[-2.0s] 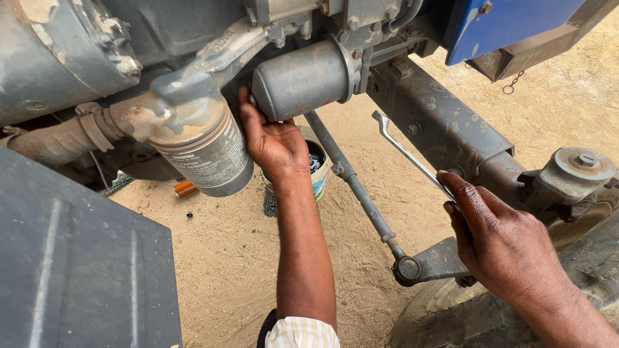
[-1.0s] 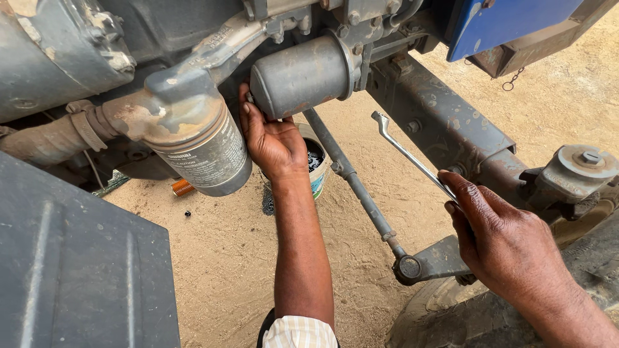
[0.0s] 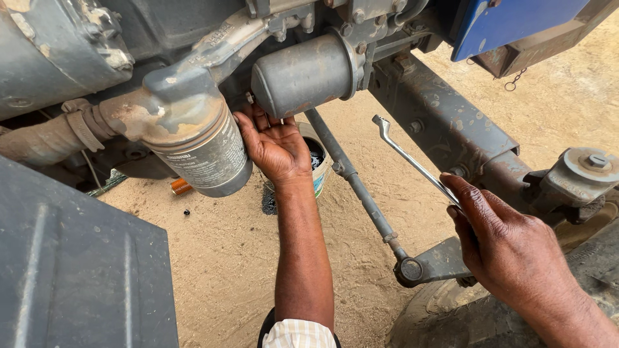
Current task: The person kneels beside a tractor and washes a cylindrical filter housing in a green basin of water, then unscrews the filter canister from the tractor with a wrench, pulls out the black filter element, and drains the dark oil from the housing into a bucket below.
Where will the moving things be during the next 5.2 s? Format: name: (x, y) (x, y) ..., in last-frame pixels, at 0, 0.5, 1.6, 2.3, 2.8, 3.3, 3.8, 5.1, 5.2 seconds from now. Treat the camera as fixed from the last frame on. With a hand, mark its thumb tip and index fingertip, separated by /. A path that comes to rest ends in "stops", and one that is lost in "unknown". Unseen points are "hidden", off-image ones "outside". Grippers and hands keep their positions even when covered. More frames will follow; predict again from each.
silver ring wrench: (435, 181) (440, 182) (451, 175) (451, 172) (453, 175) (475, 141) (368, 96) outside outside
white plastic oil bucket: (312, 161) (312, 161) (311, 176) (335, 211) (337, 215) stops
left hand: (234, 122)/(243, 97) (272, 158)/(272, 160) (314, 201)/(288, 207) (345, 239)/(315, 246) (352, 240)/(323, 253) (277, 109)/(271, 92) (287, 104)/(279, 86) (298, 83)/(275, 65) (296, 87)/(273, 65)
right hand: (451, 220)/(444, 178) (455, 223)/(454, 181) (466, 210)/(461, 166) (468, 203)/(463, 167) (471, 201)/(467, 166) (492, 174)/(478, 171) (363, 137)/(367, 150) (617, 249)/(601, 248) (614, 248)/(597, 249)

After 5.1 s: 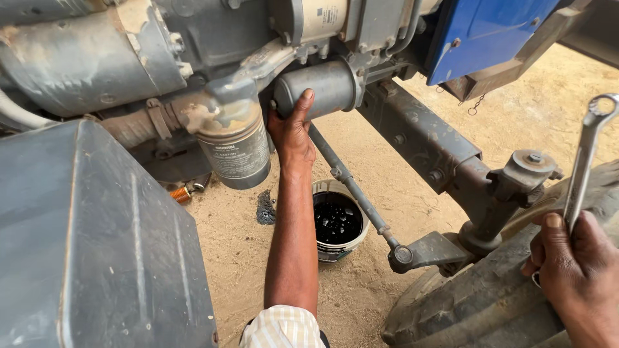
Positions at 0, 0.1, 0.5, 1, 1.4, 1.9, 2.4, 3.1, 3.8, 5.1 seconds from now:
silver ring wrench: (577, 189) (574, 192) (571, 197) (576, 290) (576, 293) (617, 241) (617, 243) (572, 299) (573, 302) (574, 305)
left hand: (309, 100)/(285, 86) (307, 102)/(284, 85) (304, 105)/(279, 91) (267, 114)/(264, 101) (264, 114)/(259, 102) (261, 115)/(255, 96) (260, 112)/(257, 97) (262, 117)/(256, 98) (258, 110)/(262, 97) (258, 112)/(260, 95)
right hand: (553, 223)/(544, 225) (551, 223)/(541, 226) (549, 227)/(539, 225) (574, 226)/(558, 232) (600, 235)/(580, 231) (599, 233)/(577, 232) (598, 239)/(579, 235) (592, 244)/(576, 235) (596, 249)/(579, 240) (591, 249)/(577, 242)

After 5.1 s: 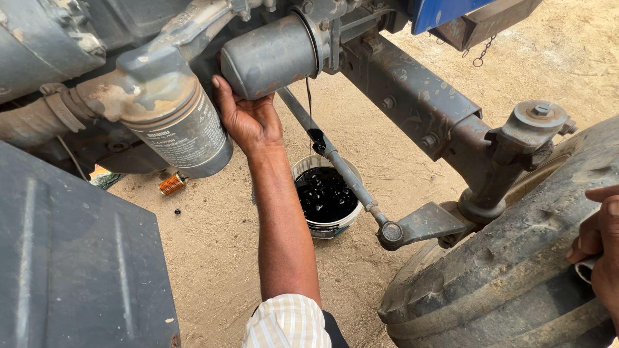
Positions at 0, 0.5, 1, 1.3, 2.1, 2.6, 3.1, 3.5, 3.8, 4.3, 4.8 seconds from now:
left hand: (215, 86)/(218, 65) (214, 91)/(214, 70) (214, 93)/(207, 71) (210, 90)/(216, 66) (213, 88)/(219, 66) (213, 89)/(214, 69) (213, 90)/(214, 69) (212, 92)/(211, 70) (211, 96)/(214, 71) (221, 96)/(203, 73) (251, 79)/(207, 66)
right hand: (608, 208)/(592, 200) (611, 208)/(594, 198) (610, 211)/(595, 203) (606, 215)/(595, 209) (607, 212)/(596, 206) (610, 212)/(597, 204) (596, 217)/(569, 212) (577, 213)/(552, 249) (575, 232)/(554, 250) (575, 233)/(551, 247) (567, 232)/(548, 240)

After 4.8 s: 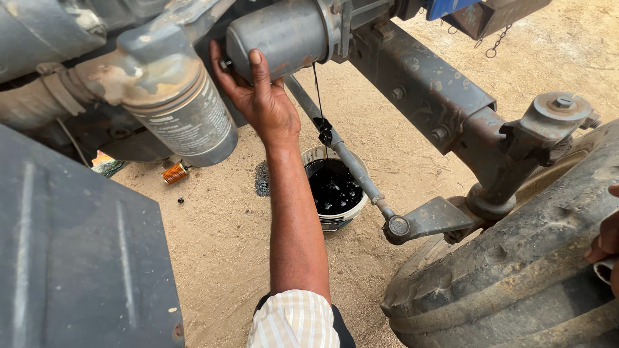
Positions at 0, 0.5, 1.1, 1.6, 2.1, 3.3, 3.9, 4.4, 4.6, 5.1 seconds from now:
silver ring wrench: (605, 270) (604, 266) (604, 265) (602, 272) (605, 165) (598, 275) (598, 274) (614, 163) (610, 161) (613, 179)
grey cylindrical filter housing: (277, 38) (277, 44) (268, 51) (265, 47) (267, 43) (256, 48) (252, 54) (255, 67) (254, 72) (266, 92)
black perforated filter element: hidden hidden hidden hidden hidden (310, 32) (298, 39) (285, 50) (284, 59) (291, 86)
left hand: (256, 64)/(211, 51) (280, 56)/(213, 47) (265, 61)/(207, 49) (265, 59)/(205, 47) (276, 62)/(207, 45) (242, 65)/(198, 61) (229, 70)/(207, 75) (225, 82)/(225, 85) (226, 88)/(229, 93) (235, 94)/(242, 92)
right hand: (577, 230)/(556, 238) (569, 200)/(570, 208) (589, 199)/(587, 197) (611, 195)/(600, 187) (592, 186)/(579, 187) (604, 197)/(590, 192) (606, 199)/(592, 193) (597, 193)/(584, 189) (591, 190)/(578, 186) (594, 194)/(594, 180)

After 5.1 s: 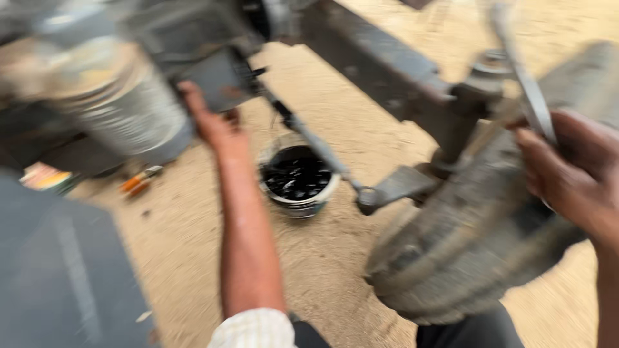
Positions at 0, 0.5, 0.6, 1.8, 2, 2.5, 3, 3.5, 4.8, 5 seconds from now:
silver ring wrench: (537, 108) (516, 82) (560, 95) (528, 164) (528, 164) (528, 164) (528, 164) (528, 164) hidden hidden
grey cylindrical filter housing: (219, 81) (221, 86) (223, 88) (230, 88) (231, 91) (241, 103) (244, 106) (245, 110) (241, 107) (240, 105)
black perforated filter element: (244, 72) (248, 79) (252, 81) (259, 81) (261, 85) (273, 97) (276, 101) (277, 106) (287, 112) (288, 113)
left hand: (184, 84)/(193, 84) (186, 92)/(192, 101) (189, 92)/(194, 102) (193, 92)/(207, 99) (192, 97)/(207, 98) (211, 103)/(204, 105) (214, 105)/(212, 105) (216, 107)/(212, 109) (223, 98)/(199, 97) (224, 95)/(196, 93)
right hand: (528, 136)/(528, 124) (548, 85)/(527, 71) (599, 98)/(572, 87) (354, 85)/(355, 61) (293, 90)/(303, 73) (279, 121)/(282, 74) (279, 130)/(280, 83) (283, 134)/(282, 91) (298, 136)/(294, 96) (300, 138)/(298, 101)

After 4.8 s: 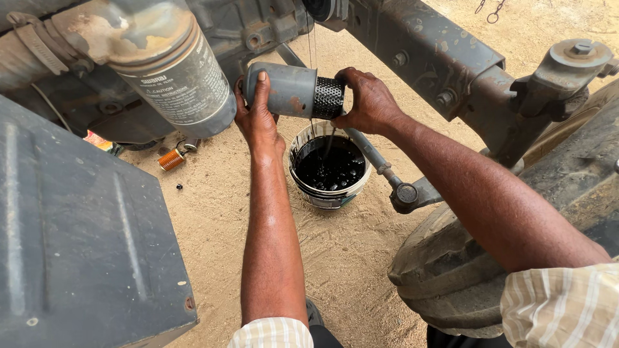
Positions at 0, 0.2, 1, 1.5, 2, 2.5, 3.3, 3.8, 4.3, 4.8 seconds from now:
left hand: (266, 79)/(240, 77) (267, 77)/(238, 73) (279, 71)/(244, 61) (282, 69)/(247, 57) stops
right hand: (337, 125)/(337, 82) (339, 128)/(340, 88) (339, 133)/(343, 94) stops

